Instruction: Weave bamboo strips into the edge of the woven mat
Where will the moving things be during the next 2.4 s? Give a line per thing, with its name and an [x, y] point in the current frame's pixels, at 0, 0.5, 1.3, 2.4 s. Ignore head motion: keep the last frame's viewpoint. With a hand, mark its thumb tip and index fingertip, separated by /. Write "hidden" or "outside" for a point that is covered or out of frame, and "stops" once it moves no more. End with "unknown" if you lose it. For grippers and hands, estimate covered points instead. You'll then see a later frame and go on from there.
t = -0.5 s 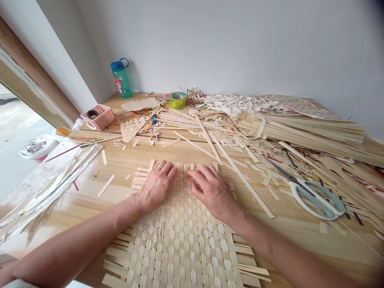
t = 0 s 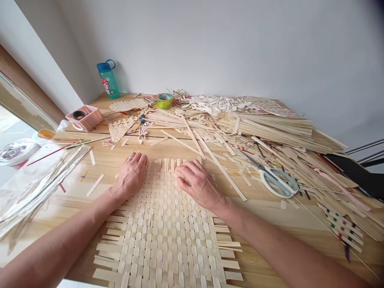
left hand: [142, 164]/[146, 166] [144, 164]/[147, 169] [153, 171]/[156, 172] [173, 190]/[176, 172]

